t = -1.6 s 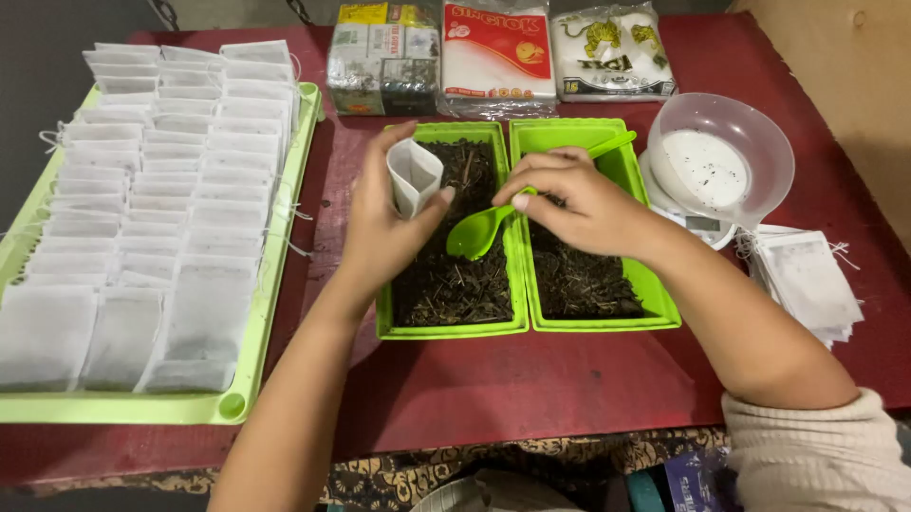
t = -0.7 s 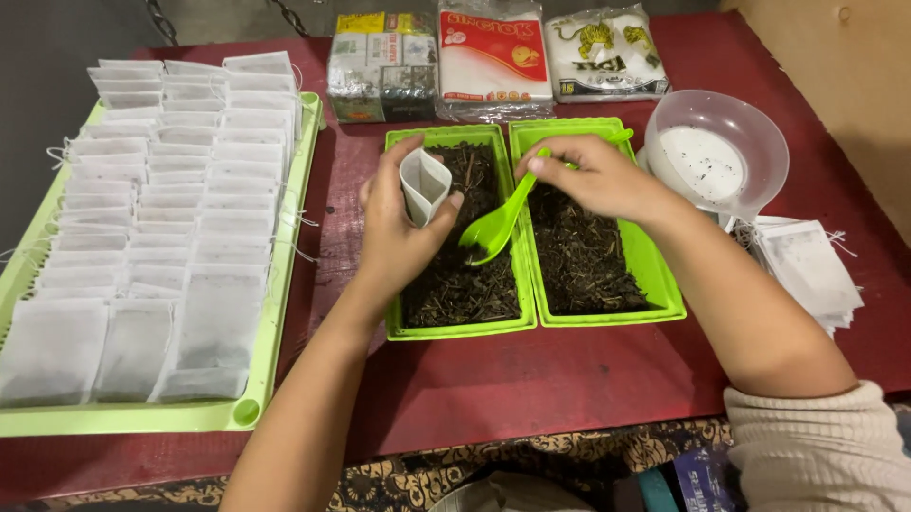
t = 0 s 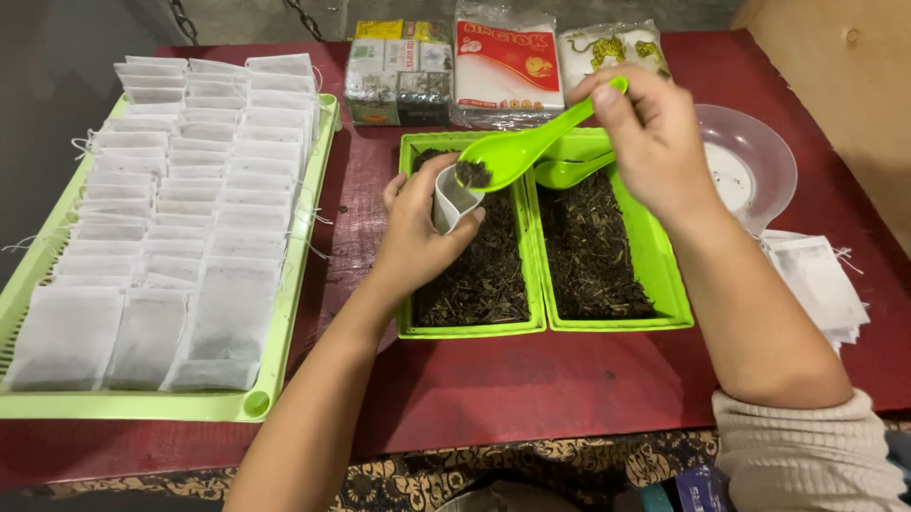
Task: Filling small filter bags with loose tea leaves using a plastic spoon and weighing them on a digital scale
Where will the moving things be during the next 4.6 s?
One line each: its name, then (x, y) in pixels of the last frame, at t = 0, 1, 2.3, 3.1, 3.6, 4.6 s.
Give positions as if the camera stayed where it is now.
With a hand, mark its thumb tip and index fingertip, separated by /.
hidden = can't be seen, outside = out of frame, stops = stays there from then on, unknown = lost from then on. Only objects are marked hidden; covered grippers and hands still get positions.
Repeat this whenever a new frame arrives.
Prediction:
white filter bag: (454, 199) (419, 178) (436, 188) (443, 189) (446, 197) (380, 175)
green plastic spoon: (534, 141) (533, 169) (500, 229) (546, 146) (484, 150) (472, 221)
left hand: (477, 217)/(465, 166) (443, 196)/(417, 137) (461, 209)/(435, 148) (462, 207)/(447, 151) (467, 206)/(449, 155) (416, 175)/(362, 130)
right hand: (595, 88)/(573, 92) (582, 129)/(572, 131) (517, 190)/(508, 186) (594, 93)/(577, 103) (514, 184)/(513, 172) (493, 194)/(491, 195)

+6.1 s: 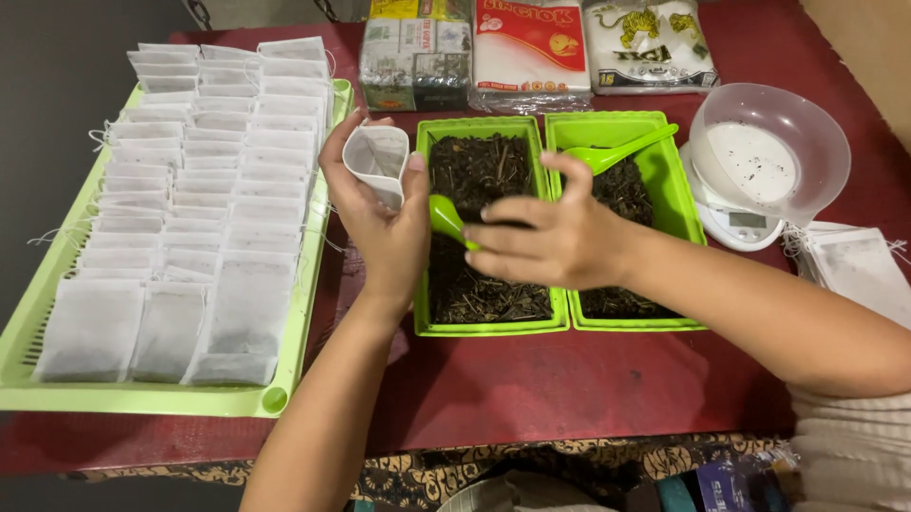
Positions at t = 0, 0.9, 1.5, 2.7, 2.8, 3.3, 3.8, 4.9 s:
white filter bag: (377, 162) (438, 174) (454, 176) (421, 165) (427, 168) (432, 168) (433, 170) (440, 170)
green plastic spoon: (455, 228) (513, 191) (552, 150) (543, 166) (525, 193) (528, 199) (544, 179) (563, 101)
left hand: (420, 158)/(357, 119) (473, 182)/(431, 127) (483, 187)/(453, 134) (454, 167)/(416, 119) (461, 176)/(417, 124) (463, 177)/(419, 124) (462, 178)/(422, 126) (468, 175)/(428, 119)
right hand: (481, 263)/(475, 262) (541, 168)/(532, 164) (593, 101)/(581, 109) (591, 143)/(581, 140) (557, 180)/(553, 177) (564, 160)/(558, 158) (579, 136)/(574, 137) (633, 83)/(621, 86)

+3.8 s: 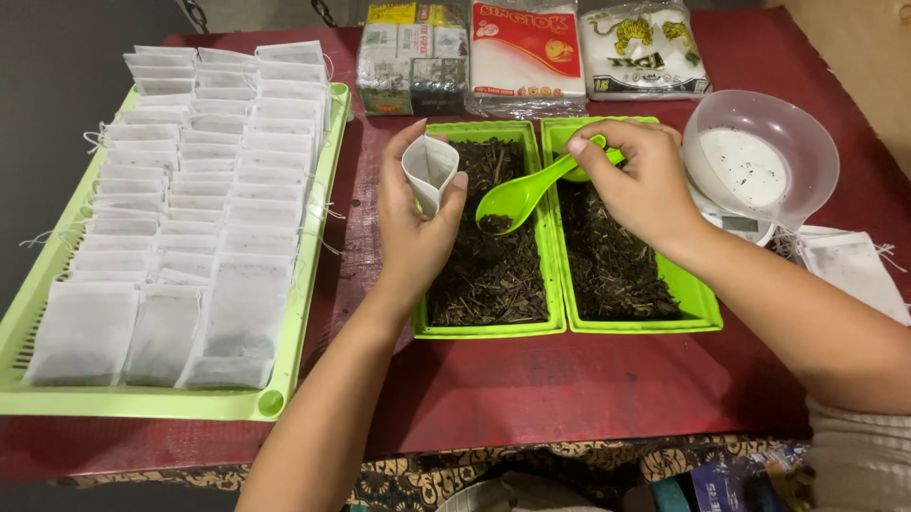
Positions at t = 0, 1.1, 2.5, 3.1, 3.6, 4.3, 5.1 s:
white filter bag: (428, 174) (435, 174) (584, 133) (576, 136) (583, 134) (583, 159) (584, 134)
green plastic spoon: (538, 183) (557, 107) (516, 205) stops
left hand: (457, 182)/(417, 130) (463, 179)/(424, 123) (560, 173)/(553, 145) (557, 175)/(554, 151) (559, 172)/(551, 160) (559, 182)/(563, 162) (561, 174)/(562, 149)
right hand: (573, 142)/(568, 142) (625, 90)/(614, 92) (573, 184)/(568, 130) (566, 181)/(558, 149) (568, 188)/(565, 139) (570, 190)/(570, 150) (576, 172)/(574, 135)

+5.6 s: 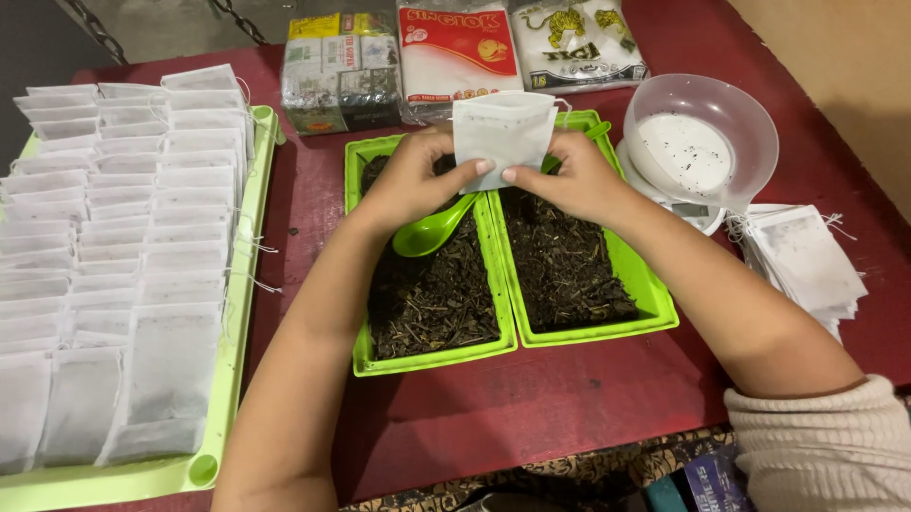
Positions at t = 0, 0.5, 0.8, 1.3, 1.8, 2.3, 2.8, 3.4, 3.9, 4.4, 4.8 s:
left hand: (491, 170)/(491, 161) (490, 171)/(482, 165) (488, 172)/(479, 158) (495, 185)/(485, 156) (493, 182)/(486, 165) (490, 184)/(488, 173) (490, 184)/(490, 167) (494, 181)/(495, 170) (494, 187)/(495, 162) (491, 191)/(489, 171) (488, 182)/(491, 163)

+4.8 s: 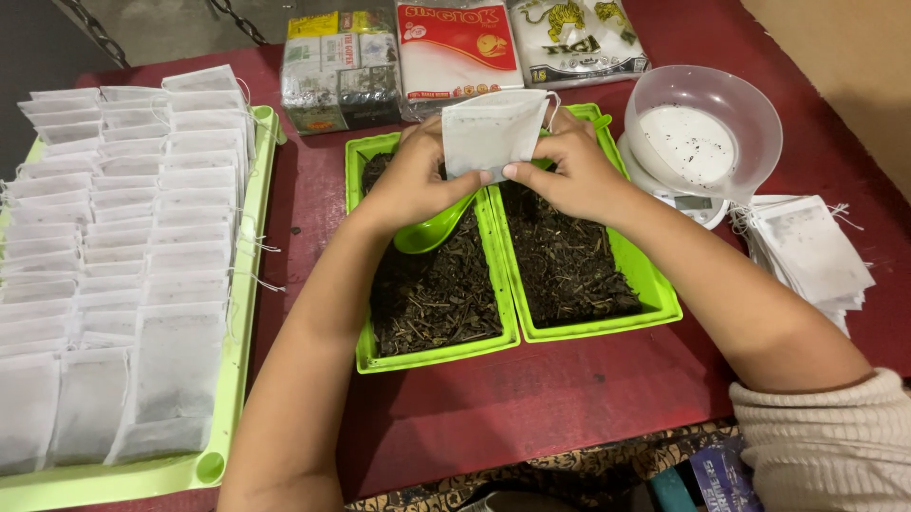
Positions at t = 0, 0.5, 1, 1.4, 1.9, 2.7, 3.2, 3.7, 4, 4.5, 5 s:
white filter bag: (492, 135) (494, 115) (490, 120) (491, 128) (497, 133) (518, 135) (698, 30) (695, 118) (675, 118) stops
left hand: (487, 175)/(490, 156) (498, 168)/(492, 158) (503, 192)/(501, 171) (501, 181)/(501, 158) (497, 186)/(500, 157) (497, 204)/(493, 173) (303, 97)/(318, 107) (323, 127)/(366, 128) (327, 129)/(365, 132) (329, 132)/(363, 129) (322, 131)/(360, 125)
right hand: (512, 171)/(502, 164) (508, 166)/(502, 148) (504, 177)/(508, 160) (504, 181)/(505, 168) (503, 180)/(500, 166) (511, 158)/(503, 133) (705, 62)/(700, 51) (695, 140)/(711, 119) (727, 103)/(741, 86) (718, 88)/(715, 71) (695, 104)/(678, 88)

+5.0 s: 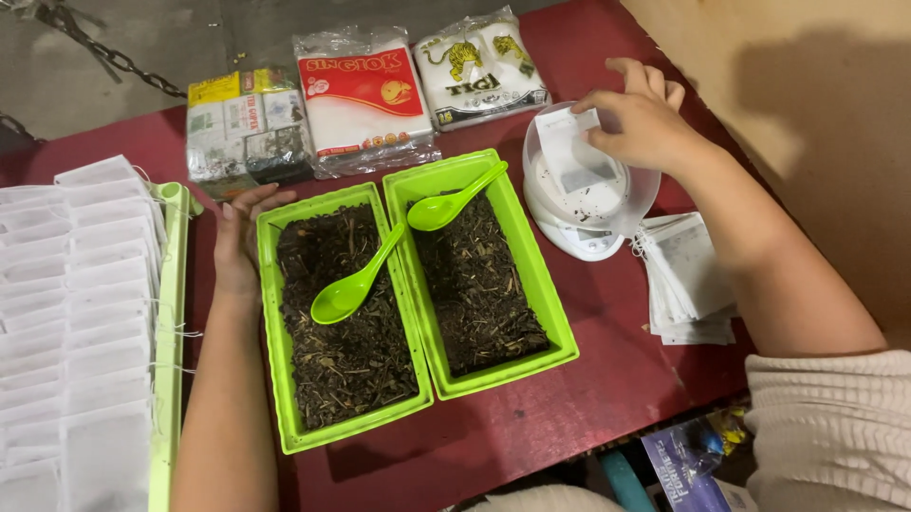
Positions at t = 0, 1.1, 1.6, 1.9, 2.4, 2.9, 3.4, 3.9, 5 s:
white filter bag: (574, 148) (436, 193) (123, 373) (37, 466) outside outside outside outside hidden
left hand: (229, 208)/(273, 188) (366, 247)/(338, 165) (151, 328)/(143, 302) (102, 459)/(109, 411) outside/(77, 505) outside/(58, 474) outside/(95, 453) (174, 447)/(135, 354) (230, 314)/(203, 274)
right hand: (588, 135)/(573, 119) (454, 154)/(469, 144) (210, 317)/(181, 291) (118, 386)/(113, 373) (111, 472)/(81, 447) (156, 448)/(148, 426) (212, 451)/(146, 448) (299, 399)/(246, 365) (684, 249)/(662, 230)

